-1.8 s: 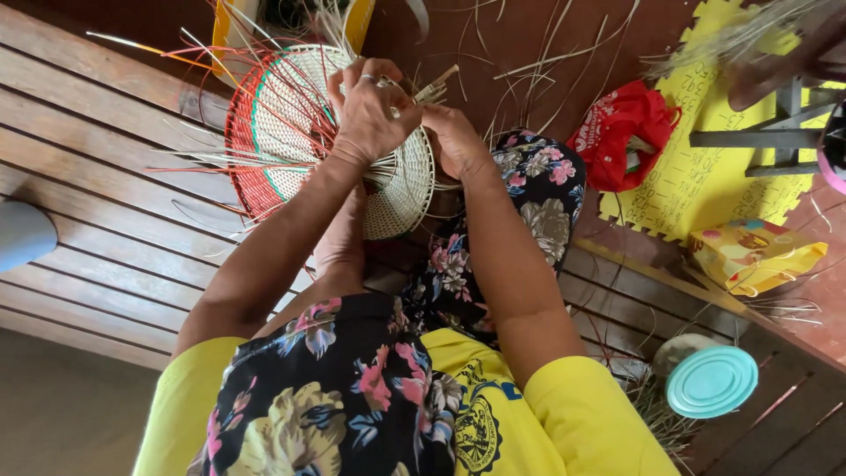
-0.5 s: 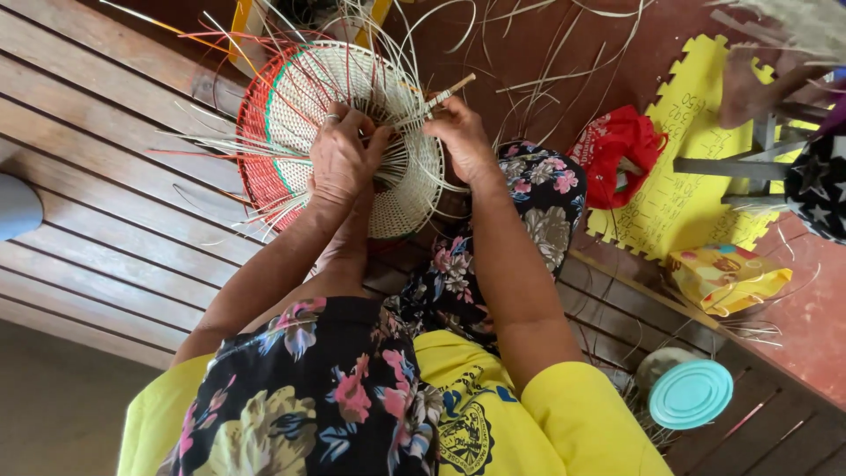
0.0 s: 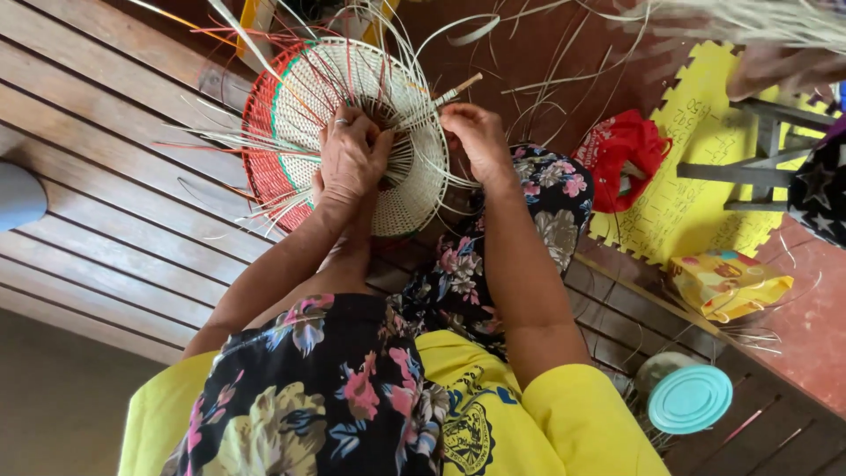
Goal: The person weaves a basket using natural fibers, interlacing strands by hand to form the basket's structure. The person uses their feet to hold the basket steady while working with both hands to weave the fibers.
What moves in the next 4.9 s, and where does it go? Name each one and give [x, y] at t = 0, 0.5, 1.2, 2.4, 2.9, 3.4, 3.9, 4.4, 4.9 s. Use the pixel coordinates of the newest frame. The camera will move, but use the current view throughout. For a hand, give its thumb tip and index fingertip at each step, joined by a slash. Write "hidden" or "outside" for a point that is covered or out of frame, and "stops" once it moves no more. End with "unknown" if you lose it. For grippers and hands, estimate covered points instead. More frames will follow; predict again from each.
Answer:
bunch of long pale fiber strands: [412, 63] [412, 63] [412, 63] [412, 63] [402, 62] [410, 34] [421, 28] [402, 28] [391, 34]
left hand: [392, 138]/[373, 143] [392, 130]/[377, 137] [390, 147]/[372, 152] [310, 193]/[300, 197] [388, 133]/[398, 123] [431, 99]/[412, 89] [438, 22]/[431, 24] [410, 30]/[412, 17] outside
right hand: [440, 118]/[444, 108] [427, 121]/[433, 112] [422, 129]/[429, 123] [409, 136]/[431, 129] [436, 184]/[458, 164] outside/[424, 25] [446, 114]/[430, 104] [435, 129]/[425, 113] [427, 129]/[419, 114]

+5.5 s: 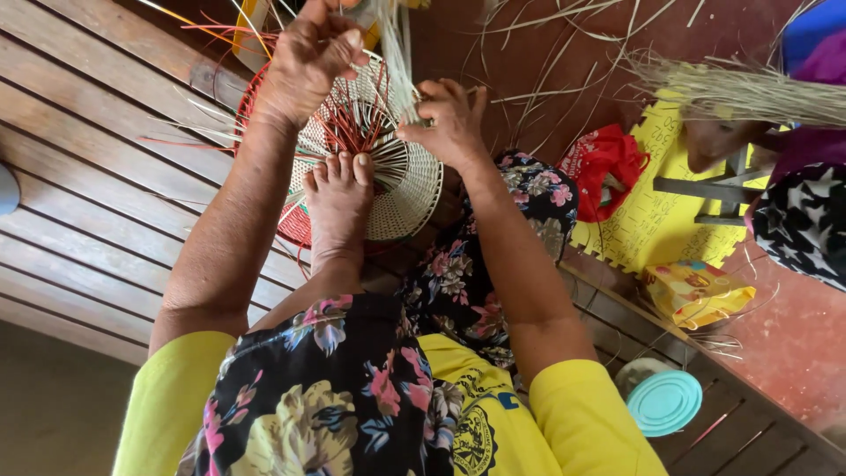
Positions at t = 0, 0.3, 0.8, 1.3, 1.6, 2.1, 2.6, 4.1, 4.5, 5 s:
bunch of long pale fiber strands: [394, 46] [476, 43] [288, 75] [296, 89] [299, 92] [310, 93] [316, 92] hidden hidden hidden
left hand: [358, 37]/[355, 21] [407, 126]/[415, 99] [402, 146]/[405, 139] [404, 153]/[376, 143] [404, 156]/[388, 142] [405, 151]/[413, 146] [405, 152]/[394, 146] [424, 70]/[425, 62] [425, 110]/[424, 114] [412, 135]/[419, 128]
right hand: [399, 134]/[410, 124] [439, 95]/[441, 87] [459, 99]/[432, 71] [443, 90]/[443, 93] [463, 84]/[461, 90] [446, 117]/[439, 102] [437, 125]/[439, 116] [423, 95]/[412, 78] [433, 133]/[430, 123] [420, 133]/[422, 125]

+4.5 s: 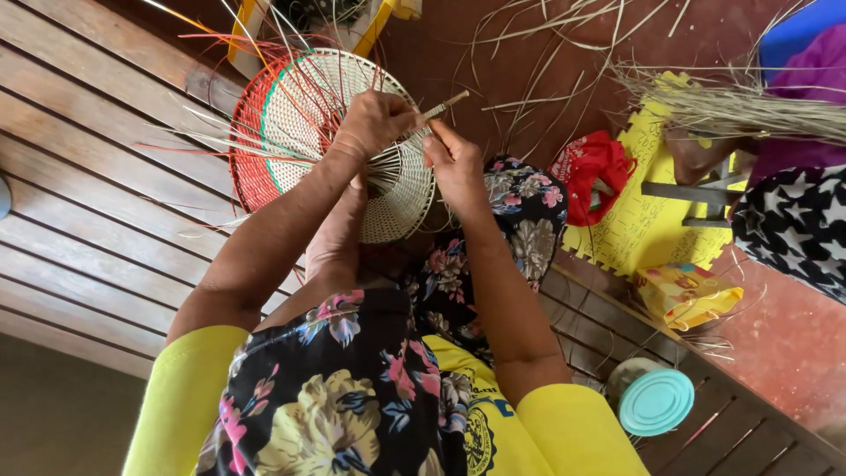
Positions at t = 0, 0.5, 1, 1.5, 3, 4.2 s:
bunch of long pale fiber strands: hidden hidden hidden [446, 174] [438, 174] [505, 44]
left hand: [418, 118]/[418, 121] [406, 142]/[412, 134] [406, 142]/[404, 124] [409, 139]/[407, 134] [264, 89]/[265, 65] [171, 144]/[159, 118]
right hand: [427, 139]/[423, 129] [414, 140]/[416, 132] [410, 129]/[412, 130] [429, 122]/[428, 118] [422, 129]/[417, 127] outside

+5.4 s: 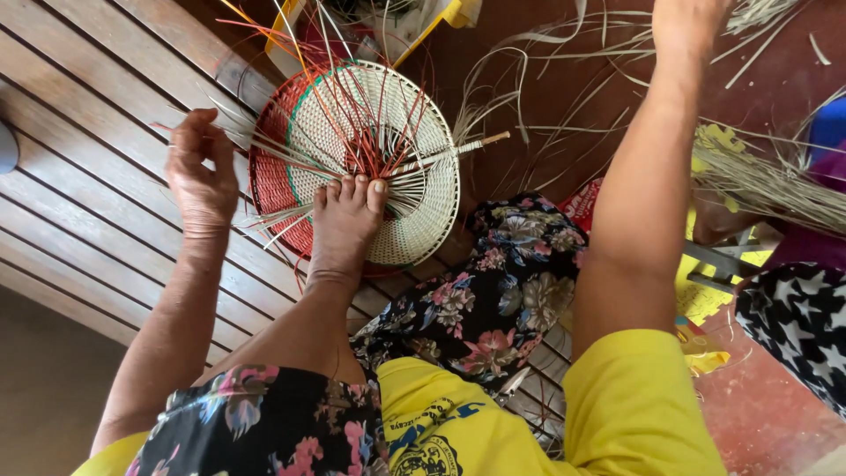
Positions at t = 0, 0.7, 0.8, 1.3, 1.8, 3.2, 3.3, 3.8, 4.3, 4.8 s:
round cream and red woven basket: [354, 164] [360, 153] [360, 155] [359, 157] [628, 94] [514, 185] [507, 114] [488, 157] [426, 210] [431, 229]
left hand: [223, 141]/[218, 117] [409, 222]/[416, 193] [407, 222]/[413, 193] [405, 221]/[412, 188] [130, 220]/[105, 195] [374, 266]/[400, 242] [377, 244]/[393, 237] [456, 301]/[461, 295] [469, 394]/[493, 403] [474, 321]/[486, 315]

